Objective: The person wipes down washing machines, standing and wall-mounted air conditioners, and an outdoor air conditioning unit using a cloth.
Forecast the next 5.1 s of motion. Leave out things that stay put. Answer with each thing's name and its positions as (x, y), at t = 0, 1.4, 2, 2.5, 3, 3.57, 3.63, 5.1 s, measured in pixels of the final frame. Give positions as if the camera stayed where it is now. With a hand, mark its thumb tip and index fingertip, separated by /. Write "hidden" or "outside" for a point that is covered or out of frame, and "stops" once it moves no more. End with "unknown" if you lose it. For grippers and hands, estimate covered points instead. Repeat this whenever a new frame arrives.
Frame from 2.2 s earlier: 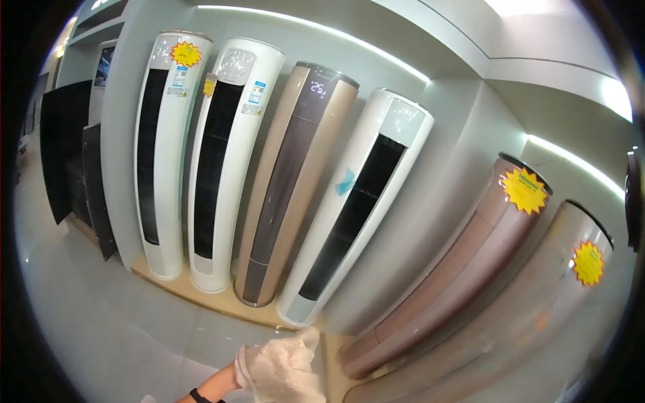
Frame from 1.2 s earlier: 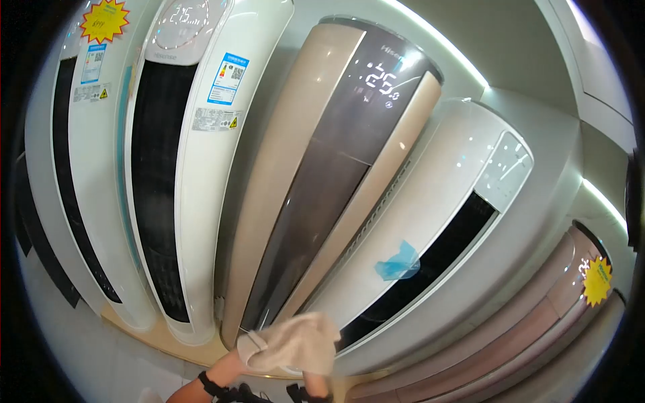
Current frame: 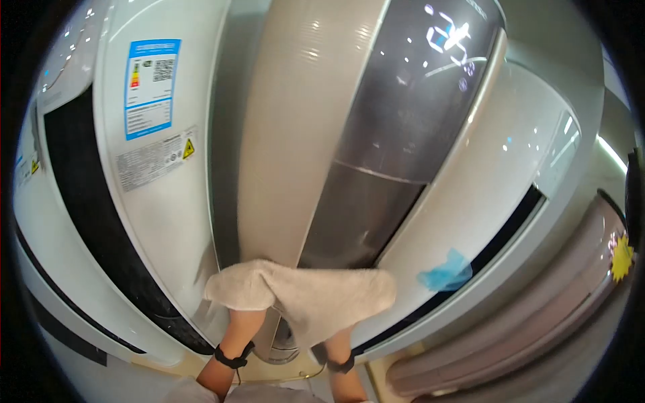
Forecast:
beige cleaning cloth: (300, 295) (347, 299) (288, 305) (227, 341) (122, 320) (127, 296) (129, 297) (105, 283)
left hand: (265, 290)/(259, 275) (346, 315)/(348, 294) (291, 303)/(265, 282) (239, 341)/(211, 323) (154, 333)/(140, 310) (138, 306)/(112, 268) (142, 309)/(116, 272) (110, 296)/(104, 279)
right hand: (325, 312)/(331, 298) (369, 273)/(376, 260) (311, 286)/(334, 265) (234, 322)/(247, 293) (126, 332)/(123, 322) (159, 314)/(169, 303) (154, 306)/(164, 293) (114, 295)/(128, 280)

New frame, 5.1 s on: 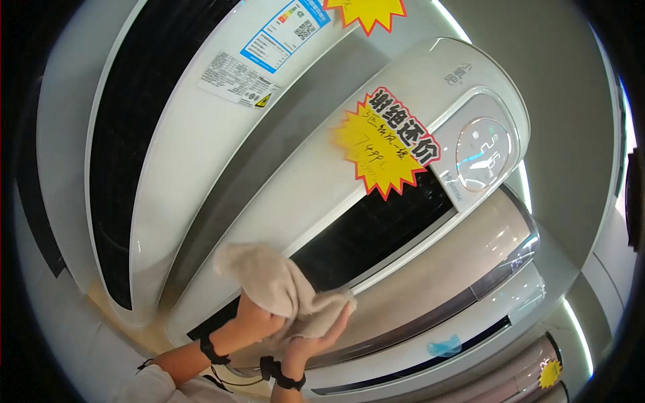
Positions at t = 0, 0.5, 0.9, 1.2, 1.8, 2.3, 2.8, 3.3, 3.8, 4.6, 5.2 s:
beige cleaning cloth: (285, 289) (243, 263) (251, 264) (290, 298) (341, 316) (334, 312) (321, 323) (327, 310) (332, 313) (317, 319) (303, 320)
left hand: (287, 303)/(287, 285) (245, 262)/(244, 240) (253, 257)/(247, 231) (299, 319)/(300, 290) (349, 326)/(364, 302) (335, 320)/(336, 301) (299, 322)/(283, 299) (328, 314)/(318, 294) (327, 323)/(321, 306) (318, 329)/(319, 314) (313, 333)/(303, 311)
right hand: (321, 309)/(346, 302) (239, 286)/(267, 265) (257, 300)/(282, 286) (339, 320)/(365, 315) (361, 294)/(379, 285) (370, 302)/(378, 286) (372, 305)/(371, 294) (339, 309)/(359, 295) (344, 294)/(352, 292) (325, 297)/(334, 286) (312, 313)/(318, 303)

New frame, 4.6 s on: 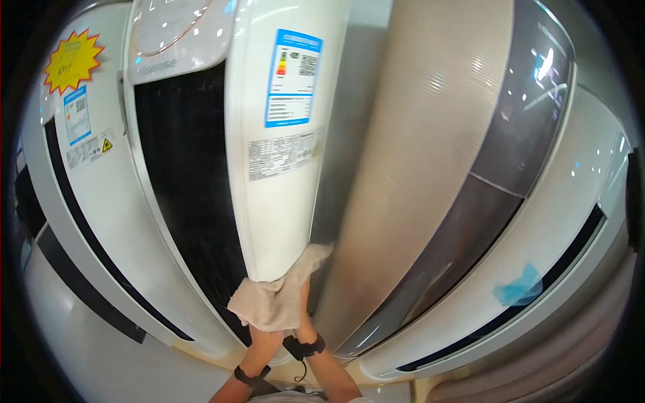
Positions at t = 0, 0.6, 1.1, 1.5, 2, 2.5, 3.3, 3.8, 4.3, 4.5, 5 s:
beige cleaning cloth: (276, 299) (261, 304) (191, 279) (154, 286) (127, 248) (124, 252) (109, 253) (103, 258) (126, 255) stops
left hand: (280, 311)/(269, 293) (256, 318)/(237, 293) (185, 284)/(168, 261) (150, 281)/(139, 261) (127, 259)/(110, 238) (132, 262)/(116, 245) (119, 257)/(106, 241) (113, 255)/(99, 238) (135, 270)/(123, 251) (134, 264)/(125, 249) (133, 267)/(120, 249)
right hand: (281, 271)/(298, 254) (280, 293)/(294, 279) (197, 280)/(213, 264) (171, 277)/(185, 264) (140, 237)/(153, 224) (128, 230)/(140, 215) (104, 240)/(119, 213) (111, 245)/(116, 226) (131, 250)/(140, 234) (136, 253)/(145, 236) (140, 254)/(149, 239)

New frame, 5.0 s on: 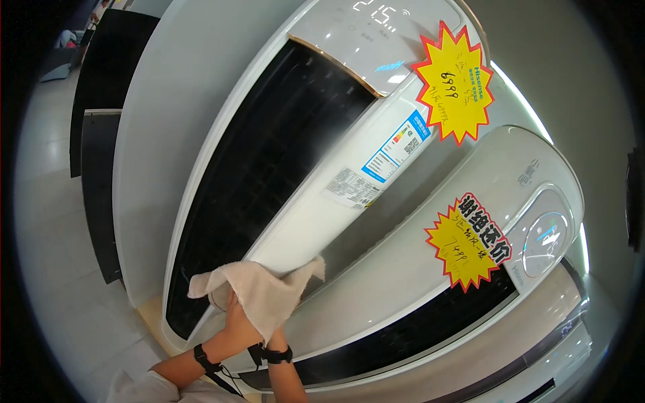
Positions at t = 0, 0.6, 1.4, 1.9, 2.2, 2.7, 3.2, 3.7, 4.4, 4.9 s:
beige cleaning cloth: (262, 290) (261, 282) (292, 259) (272, 274) (269, 285) (257, 300) (251, 306) (247, 308) (241, 308) (254, 307)
left hand: (278, 315)/(270, 285) (278, 309)/(274, 280) (293, 291)/(298, 274) (270, 296)/(277, 278) (264, 314)/(267, 295) (277, 359)/(281, 340) (263, 366)/(266, 360) (273, 394)/(277, 388) (264, 377)/(279, 372) (263, 369)/(274, 367)
right hand: (274, 294)/(285, 280) (295, 275)/(301, 263) (332, 245)/(342, 236) (297, 265)/(306, 259) (286, 267)/(304, 256) (246, 302)/(258, 286) (235, 296)/(248, 279) (230, 295)/(245, 277) (236, 289)/(252, 279) (233, 296)/(248, 278)

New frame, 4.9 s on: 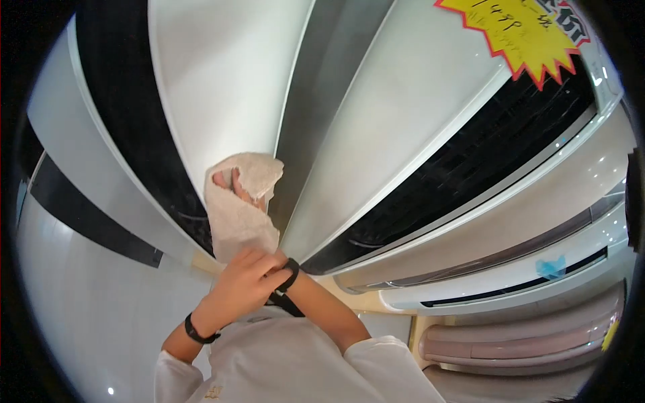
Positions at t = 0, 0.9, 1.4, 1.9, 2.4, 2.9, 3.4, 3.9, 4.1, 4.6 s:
beige cleaning cloth: (242, 204) (252, 182) (246, 192) (238, 197) (242, 211) (111, 174) (107, 145) (124, 146) (112, 118) (106, 153)
left hand: (275, 282)/(287, 275) (256, 254)/(258, 243) (222, 231)/(213, 214) (244, 217)/(226, 196) (253, 236)/(239, 213) unknown
right hand: (215, 206)/(216, 175) (241, 189)/(255, 160) (264, 173)/(277, 148) (248, 184)/(261, 158) (240, 203)/(253, 172) (120, 191)/(122, 153) (117, 166)/(100, 144) (127, 170)/(120, 152) (111, 147)/(107, 130) (106, 179)/(99, 153)

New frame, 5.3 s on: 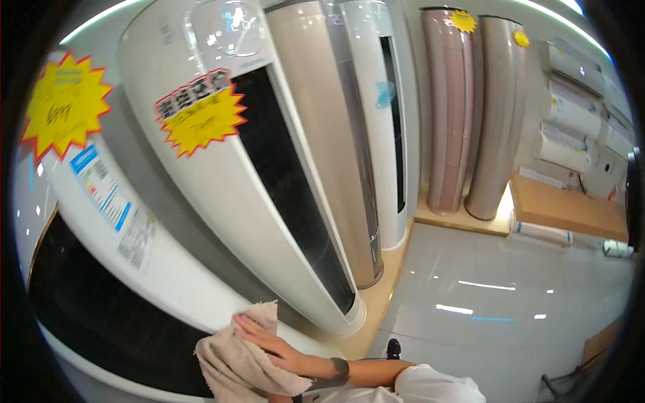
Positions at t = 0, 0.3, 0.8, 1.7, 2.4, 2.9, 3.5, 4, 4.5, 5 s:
beige cleaning cloth: (242, 363) (267, 341) (287, 278) (259, 259) (321, 202) (298, 217) (309, 235) (357, 195) (400, 164) (390, 127)
right hand: (257, 353)/(237, 328) (282, 316)/(266, 303) (315, 246)/(304, 240) (275, 263)/(265, 252) (328, 178)/(321, 164) (311, 163)/(304, 151) (321, 188)/(314, 173) (379, 157)/(379, 144) (418, 146)/(415, 132) (415, 119)/(411, 110)

